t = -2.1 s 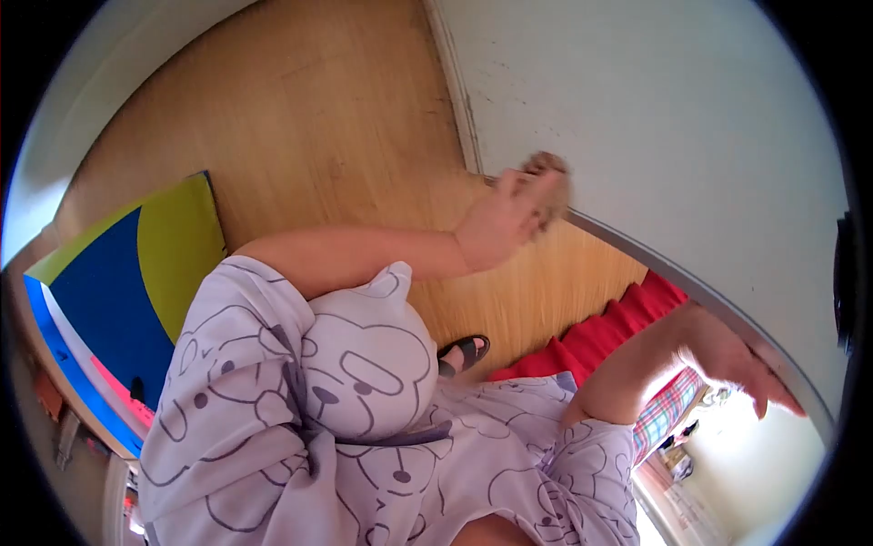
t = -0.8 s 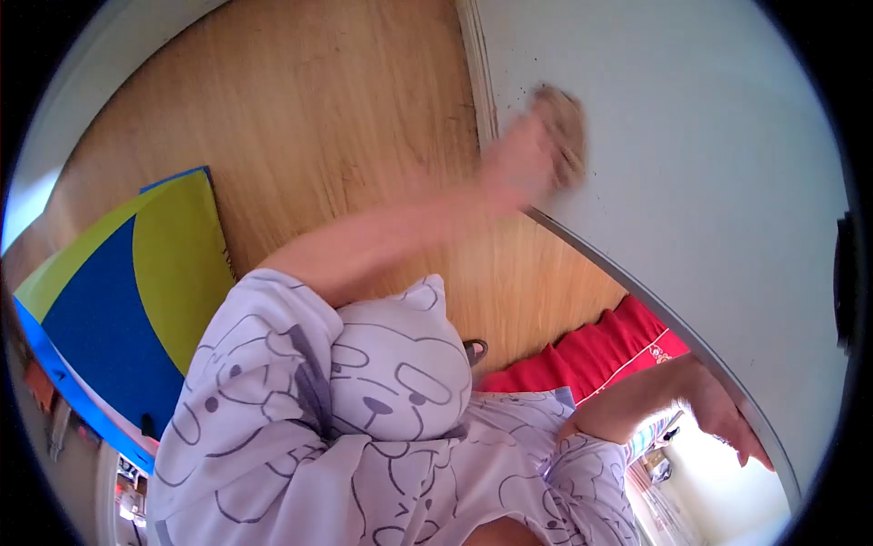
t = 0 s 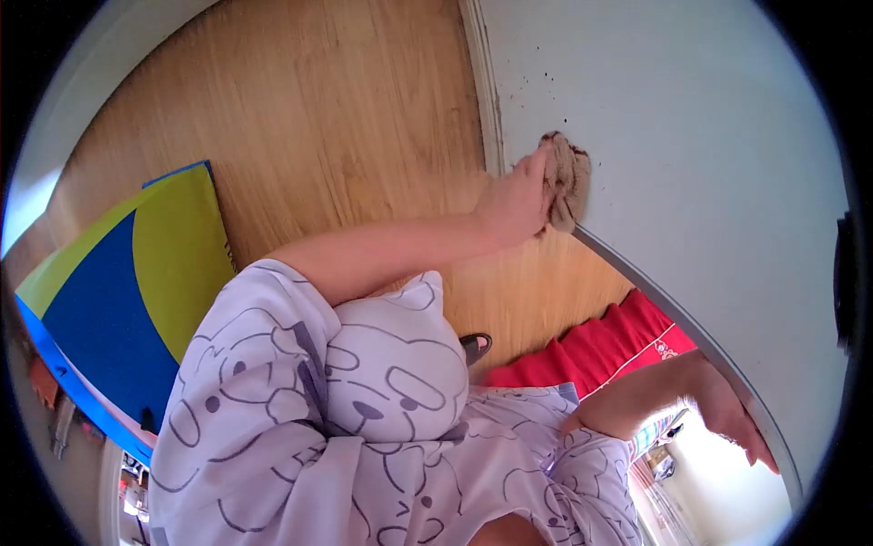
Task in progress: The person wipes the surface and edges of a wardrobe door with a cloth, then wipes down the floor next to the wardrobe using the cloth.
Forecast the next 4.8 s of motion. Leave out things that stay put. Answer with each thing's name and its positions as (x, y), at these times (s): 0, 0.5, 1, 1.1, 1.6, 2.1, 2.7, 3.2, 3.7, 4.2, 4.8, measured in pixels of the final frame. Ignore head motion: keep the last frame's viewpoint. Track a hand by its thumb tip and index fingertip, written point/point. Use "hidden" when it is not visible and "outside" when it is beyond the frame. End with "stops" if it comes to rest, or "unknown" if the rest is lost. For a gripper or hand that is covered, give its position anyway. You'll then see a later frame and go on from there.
brown striped cloth: (566, 182) (502, 134) (500, 148) (509, 156) (452, 182) (526, 245) (592, 328) (612, 256) (502, 261) (627, 155) outside
left hand: (543, 176)/(540, 149) (488, 141)/(488, 108) (485, 162)/(492, 132) (492, 175)/(498, 147) (460, 155)/(487, 170) (491, 193)/(532, 183) (568, 258)/(582, 223) (480, 77)/(492, 69) (545, 229)/(575, 203) (622, 225)/(634, 184) outside
right hand: (757, 429)/(782, 435) (758, 450)/(793, 427) (757, 449)/(791, 438) (758, 439)/(787, 439) (763, 412)/(787, 440) (565, 303)/(600, 259) (689, 287)/(630, 246) (733, 328)/(706, 257) (568, 392)/(621, 320) (739, 397)/(762, 353) (731, 423)/(762, 385)

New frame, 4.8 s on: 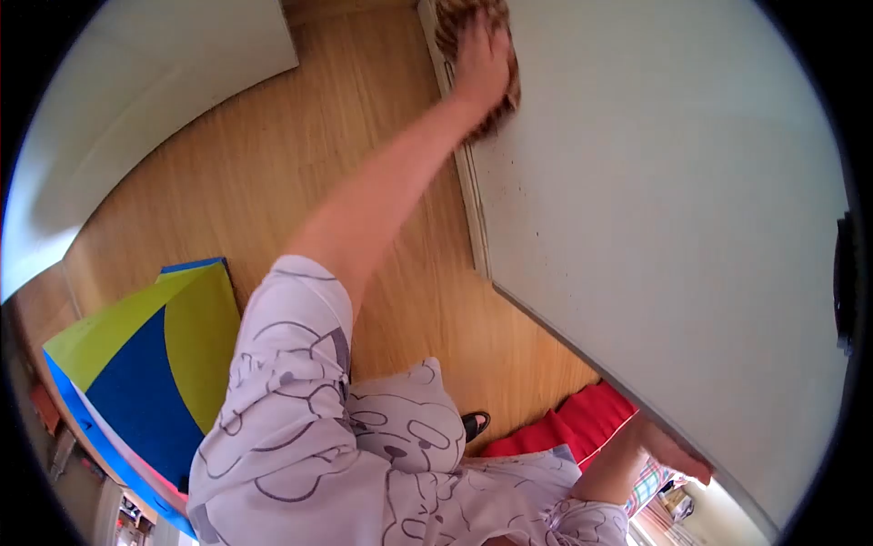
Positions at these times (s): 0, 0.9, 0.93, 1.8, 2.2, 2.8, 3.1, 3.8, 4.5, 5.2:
brown striped cloth: (484, 61) (472, 212) (462, 190) (393, 104) (440, 286) (431, 246) (405, 338) (433, 310) (350, 250) (334, 194)
left hand: (503, 34)/(482, 10) (463, 180)/(458, 157) (451, 154)/(445, 130) (430, 119)/(437, 100) (445, 317)/(449, 314) (441, 276)/(452, 253) (425, 365)/(446, 359) (424, 334)/(443, 320) (346, 269)/(358, 245) (309, 194)/(312, 172)
right hand: (701, 484)/(731, 447) (709, 473)/(735, 439) (708, 472)/(735, 438) (705, 470)/(732, 434) (702, 465)/(732, 429) (712, 464)/(724, 420) (708, 463)/(714, 422) stops

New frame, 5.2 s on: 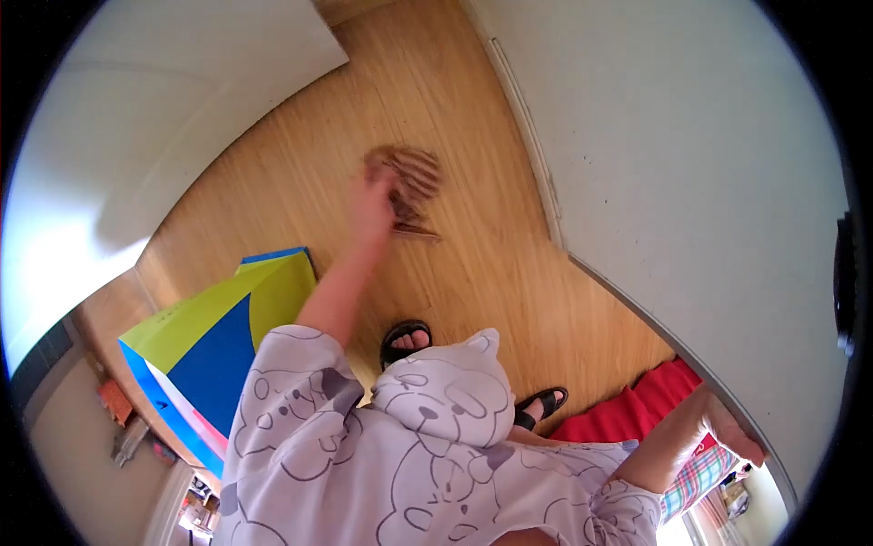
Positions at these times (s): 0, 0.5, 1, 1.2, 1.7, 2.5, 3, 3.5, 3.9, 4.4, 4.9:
brown striped cloth: (406, 179) (415, 135) (423, 23) (461, 113) (446, 9) (493, 142) (505, 252) (510, 292) (509, 283) (467, 235) (462, 264)
left hand: (382, 181)/(382, 160) (421, 141)/(405, 121) (432, 28)/(427, 16) (453, 112)/(461, 98) (447, 20)/(440, 8) (499, 132)/(496, 102) (496, 269)/(505, 245) (504, 282)/(515, 268) (468, 253)/(478, 229) (435, 228)/(450, 174) (435, 274)/(446, 248)
right hand: (757, 463)/(770, 419) (750, 469)/(765, 425) (747, 469)/(761, 426) (749, 468)/(764, 424) (752, 462)/(766, 418) (757, 455)/(774, 409) (759, 453)/(782, 405) (538, 275)/(518, 273) (569, 280)/(557, 274) (486, 256)/(505, 209) (458, 289)/(458, 255)

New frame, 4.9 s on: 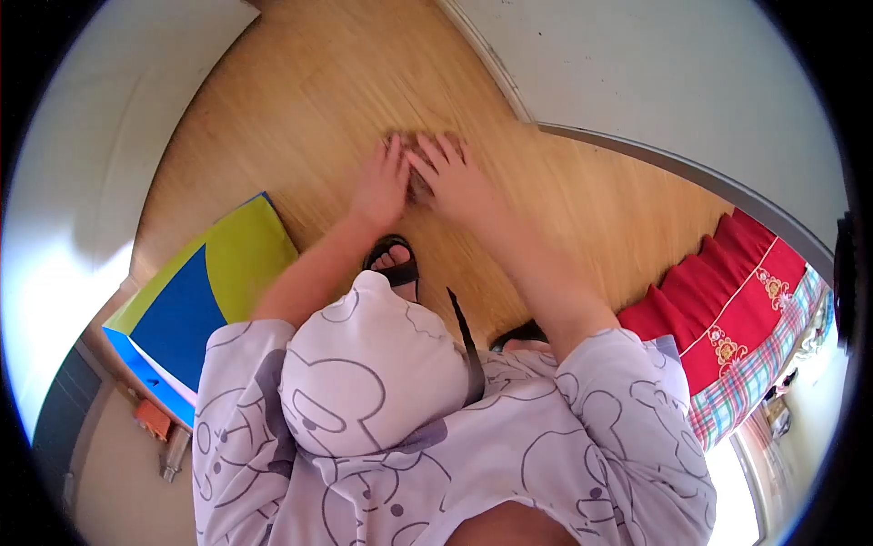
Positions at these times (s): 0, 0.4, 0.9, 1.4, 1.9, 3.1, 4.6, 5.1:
brown striped cloth: (421, 164) (435, 103) (495, 177) (526, 157) (593, 148) (477, 181) (519, 262) (629, 136)
left hand: (397, 182)/(403, 153) (386, 152)/(373, 124) (417, 200)/(436, 168) (417, 203)/(438, 166) (409, 203)/(427, 165) (406, 186)/(420, 161) (690, 234)/(721, 213) unknown
right hand: (424, 191)/(412, 152) (459, 137)/(445, 104) (521, 209)/(511, 193) (505, 186)/(518, 158) (572, 150)/(577, 133) (491, 200)/(478, 174) (522, 292)/(505, 283) (624, 159)/(623, 131)

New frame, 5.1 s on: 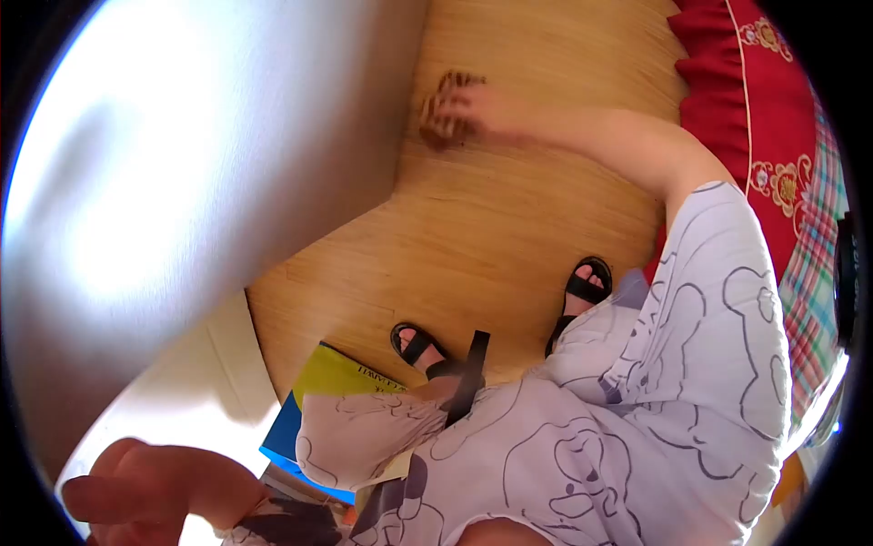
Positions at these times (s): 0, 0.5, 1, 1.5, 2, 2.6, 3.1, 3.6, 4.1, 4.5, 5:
brown striped cloth: (449, 111) (462, 234) (452, 66) (449, 22) (474, 54) (441, 44) (421, 69) (431, 98) (559, 15) (516, 197) (528, 215)
right hand: (473, 127)/(436, 118) (476, 254)/(457, 245) (441, 100)/(429, 83) (443, 53)/(430, 38) (480, 75)/(466, 61) (434, 74)/(418, 59) (431, 83)/(416, 78) (437, 125)/(418, 113) (535, 28)/(533, 9) (525, 207)/(511, 202) (534, 227)/(520, 216)

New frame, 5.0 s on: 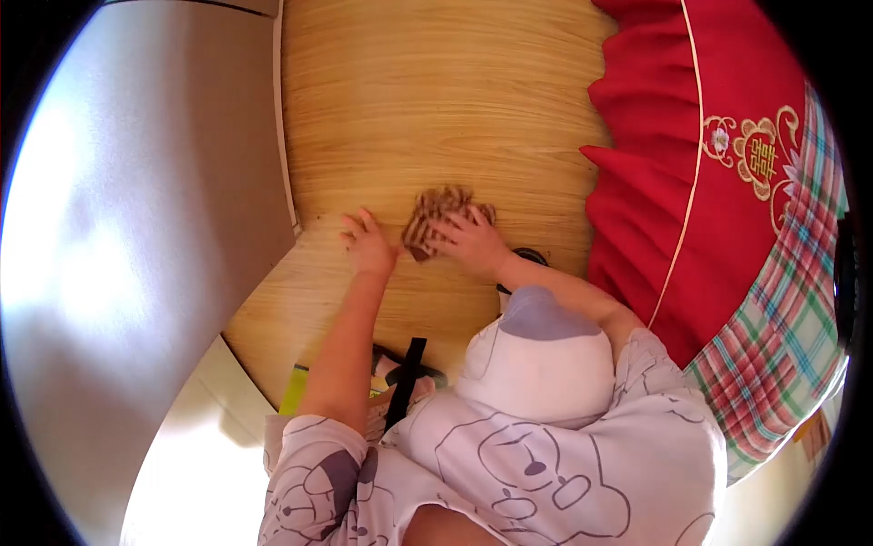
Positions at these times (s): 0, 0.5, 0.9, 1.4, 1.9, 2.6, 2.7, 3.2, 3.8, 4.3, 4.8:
brown striped cloth: (445, 221) (481, 155) (323, 177) (402, 291) (320, 260) (298, 292) (316, 295) (449, 237) (404, 258) (404, 218) (393, 221)
left hand: (400, 251)/(358, 209) (363, 258)/(354, 227) (358, 268)/(330, 242) (402, 318)/(389, 290) (327, 268)/(302, 246) (318, 309)/(295, 294) (343, 313)/(314, 298) (443, 267)/(434, 239) (350, 266)/(370, 252) (347, 249)/(339, 229) (326, 220)/(317, 195)
right hand: (453, 233)/(436, 224) (485, 192)/(475, 170) (350, 206)/(320, 198) (424, 309)/(409, 308) (440, 226)/(426, 216) (455, 213)/(449, 207) (452, 215)/(447, 210) (454, 182)/(453, 172) (425, 218)/(413, 217) (431, 158)/(408, 169) (433, 211)/(412, 164)

